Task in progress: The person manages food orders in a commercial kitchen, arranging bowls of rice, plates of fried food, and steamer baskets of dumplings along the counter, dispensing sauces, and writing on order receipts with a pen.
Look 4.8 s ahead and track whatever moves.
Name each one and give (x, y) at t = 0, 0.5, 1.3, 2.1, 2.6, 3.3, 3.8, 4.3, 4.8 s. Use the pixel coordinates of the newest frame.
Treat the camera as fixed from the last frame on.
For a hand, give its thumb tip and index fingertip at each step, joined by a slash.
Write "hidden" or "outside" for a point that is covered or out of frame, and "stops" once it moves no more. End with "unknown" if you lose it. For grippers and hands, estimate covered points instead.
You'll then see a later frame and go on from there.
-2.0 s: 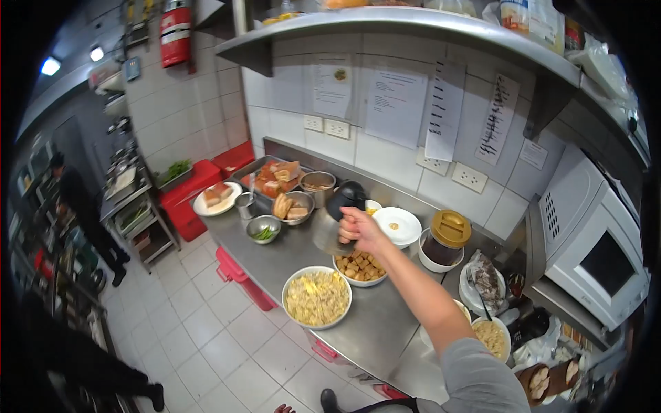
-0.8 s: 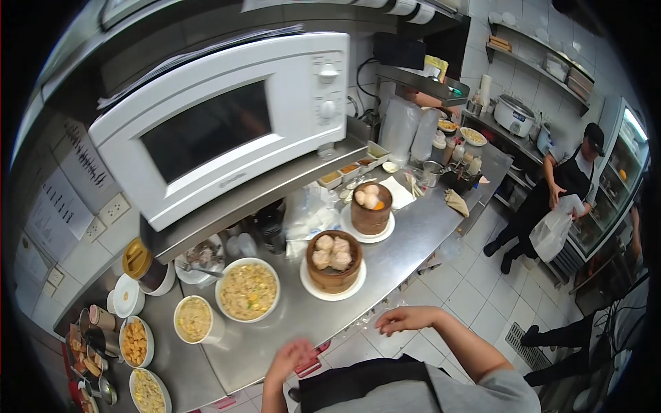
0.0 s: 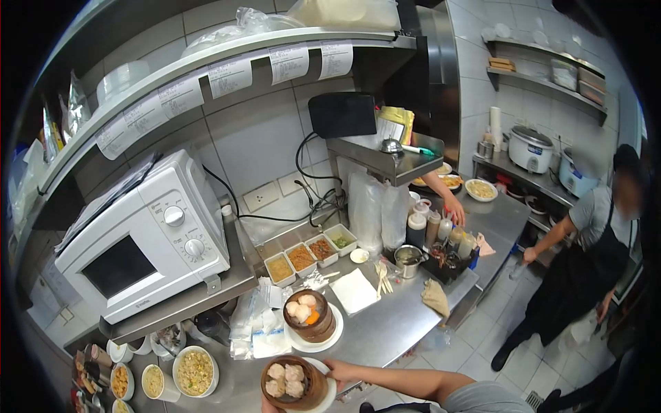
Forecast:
bamboo steamer basket of siomai: (286, 380) (422, 356) (524, 238) (508, 210) stops
bamboo steamer basket of siomai: (312, 392) (421, 342) (518, 259) (505, 225) stops
white round plate: (320, 392) (428, 378) (515, 262) (504, 232) stops
peach wiping cloth: (483, 246) (483, 246) (483, 246) (483, 246) (475, 225) (454, 203) (473, 234) stops
squeeze bottle of brown sauce: hidden hidden (443, 230) (443, 230) (443, 230) (443, 230) (443, 230) (438, 223) (460, 202)
left hand: (264, 388)/(271, 382) (379, 376)/(384, 367) (431, 300)/(429, 300) (422, 308)/(420, 303) (424, 305)/(423, 301) (423, 304)/(424, 302) (425, 304)/(425, 300) (427, 306)/(427, 303) (429, 307)/(429, 304)
right hand: (325, 377)/(319, 369) (445, 346)/(436, 339) (535, 258)/(535, 254) (517, 232)/(517, 230) (476, 211)/(476, 208) (449, 207)/(444, 202) (467, 238)/(463, 237) (444, 227)/(440, 222) (462, 198)/(464, 186)

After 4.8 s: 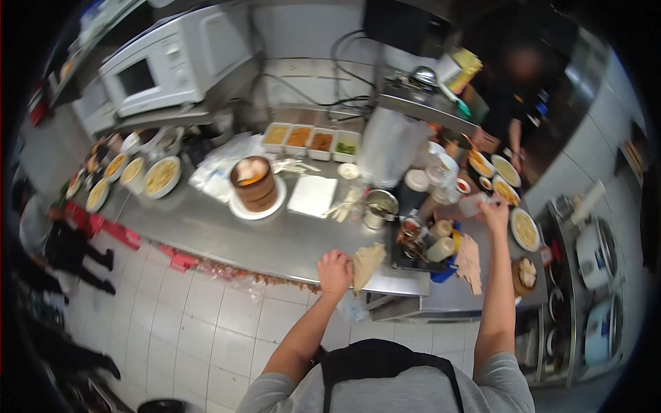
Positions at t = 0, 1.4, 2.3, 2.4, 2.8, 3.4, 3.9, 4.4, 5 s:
bamboo steamer basket of siomai: (526, 274) (524, 275) (524, 274) (527, 267) (492, 237) (484, 239) stops
squeeze bottle of brown sauce: (478, 204) (547, 308) (552, 295) (556, 293) (543, 297) (538, 303) (543, 284) (475, 196) (442, 213)
left hand: (348, 264)/(349, 262) (521, 269)/(516, 256) (522, 262)/(517, 259) (524, 257)/(519, 254) (491, 234)/(484, 227) (495, 259)/(489, 254) (480, 290)/(475, 283) (448, 305)/(442, 298) (464, 297)/(462, 290)
right hand: (481, 201)/(495, 194) (544, 299)/(543, 293) (551, 286)/(548, 280) (555, 285)/(551, 278) (542, 294)/(536, 285) (536, 299)/(532, 289) (542, 283)/(539, 269) (473, 207)/(478, 188) (471, 208)/(466, 202)

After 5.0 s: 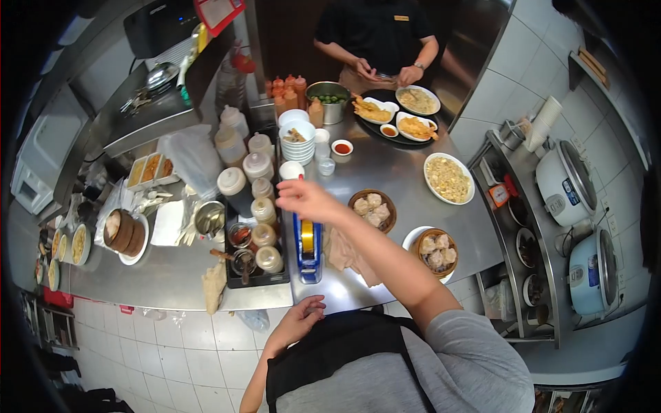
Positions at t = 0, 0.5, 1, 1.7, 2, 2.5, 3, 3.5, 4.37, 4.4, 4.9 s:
bamboo steamer basket of siomai: (372, 211) (374, 211) (450, 241) (441, 249) (442, 246) (417, 206) (393, 169) (384, 157) stops
bamboo steamer basket of siomai: (436, 253) (436, 253) (436, 253) (418, 263) (417, 262) (396, 224) (385, 191) (378, 179) (380, 171) stops
white round plate: (424, 251) (424, 251) (424, 251) (413, 259) (411, 254) (393, 224) (385, 197) (379, 185) stops
peach wiping cloth: (348, 255) (348, 255) (348, 255) (348, 255) (348, 255) (348, 255) (348, 255) (348, 255) (347, 238) (348, 238) (339, 244)
wooden clothespin: hidden (300, 135) (300, 135) (300, 135) (294, 130) (304, 129) (352, 188) (341, 169) (341, 169) (341, 169) hidden
left hand: (321, 311)/(324, 299) (398, 278)/(396, 269) (417, 258)/(406, 247) (376, 203)/(369, 187) (294, 134)/(288, 133) (310, 136)/(305, 137) (336, 185)/(333, 183) (367, 203)/(363, 207) outside outside (252, 406)/(256, 411)
right hand: (288, 200)/(288, 190) (390, 196)/(384, 193) (455, 221)/(446, 216) (449, 264)/(444, 263) (448, 259)/(443, 258) (426, 228)/(424, 224) (408, 196)/(406, 195) (396, 188)/(396, 186) (349, 246)/(351, 241) (349, 245)/(353, 242) (240, 226)/(250, 215)

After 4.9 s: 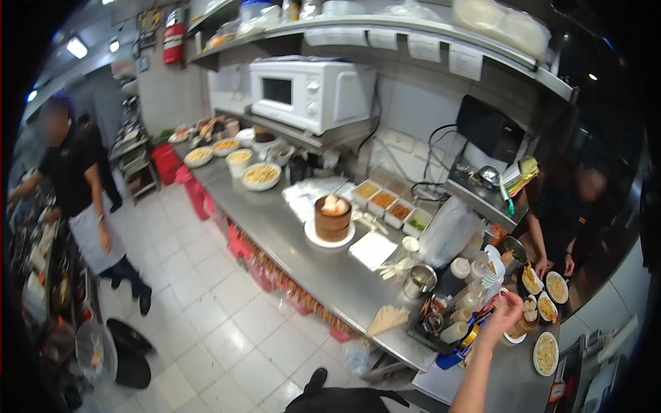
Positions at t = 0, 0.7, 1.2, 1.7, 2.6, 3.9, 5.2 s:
paper order receipt: (423, 47) (423, 47) (384, 139) (336, 244) (332, 191) (332, 191) (340, 244)
red ballpoint pen: hidden hidden hidden (409, 261) (405, 265) (353, 274) (358, 277)
bunch of wrapped plastic cutlery: (398, 267) (398, 267) (398, 267) (398, 267) (381, 246) (376, 225) (376, 225)
left hand: (270, 412)/outside (290, 209)/(296, 200) (414, 48)/(423, 45) (332, 267)/(340, 266) (382, 242)/(377, 237) (339, 271)/(342, 271) (335, 277)/(337, 260)
right hand: (500, 300)/(507, 298) (358, 300)/(372, 287) (366, 293)/(374, 285) (392, 273)/(404, 273) (384, 283)/(385, 277) (358, 264)/(349, 268) (356, 273)/(355, 270)

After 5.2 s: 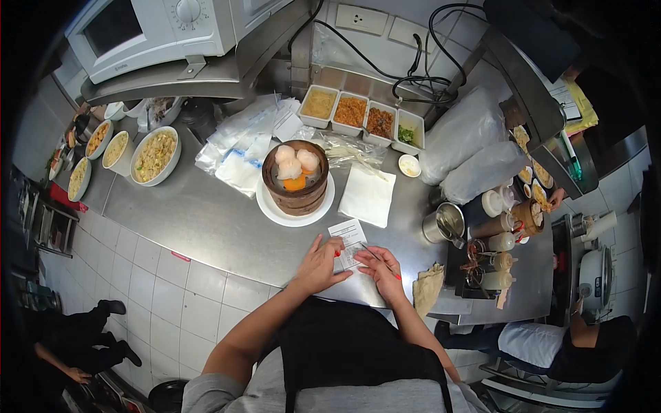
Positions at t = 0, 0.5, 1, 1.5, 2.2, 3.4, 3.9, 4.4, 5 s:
red ballpoint pen: (379, 260) (380, 269) (378, 269) (376, 275) (389, 268) (386, 263) (392, 267) (367, 272) (379, 280)
left hand: (348, 272)/(341, 249) (347, 270)/(340, 248) (331, 251)/(337, 247) (349, 275)/(347, 248) (348, 275)/(345, 241) (348, 277)/(341, 232) (349, 275)/(341, 233) (332, 284)/(340, 253) (362, 277)/(371, 256)
right hand: (374, 257)/(368, 250) (370, 262)/(366, 255) (368, 264)/(365, 256) (361, 270)/(358, 267) (374, 262)/(371, 258) (377, 257)/(375, 255) (385, 258)/(376, 255) (366, 262)/(360, 261) (368, 276)/(364, 278)

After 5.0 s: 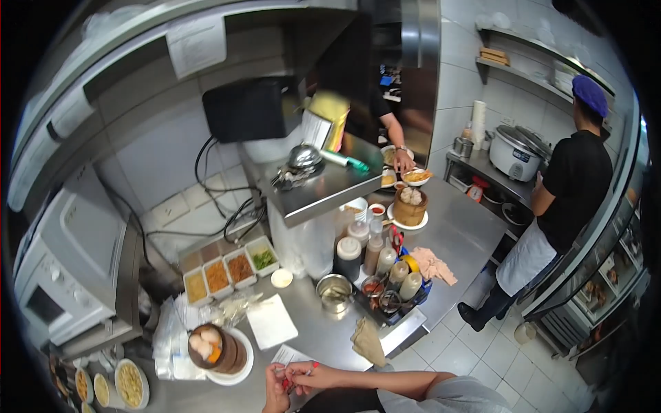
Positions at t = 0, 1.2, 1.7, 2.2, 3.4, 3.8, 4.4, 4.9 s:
paper order receipt: (290, 358) (290, 358) (290, 358) (290, 358) (290, 358) (290, 358) (286, 342) (182, 50)
red ballpoint pen: (299, 376) hidden hidden hidden (315, 343) (316, 352) (307, 308) (307, 308)

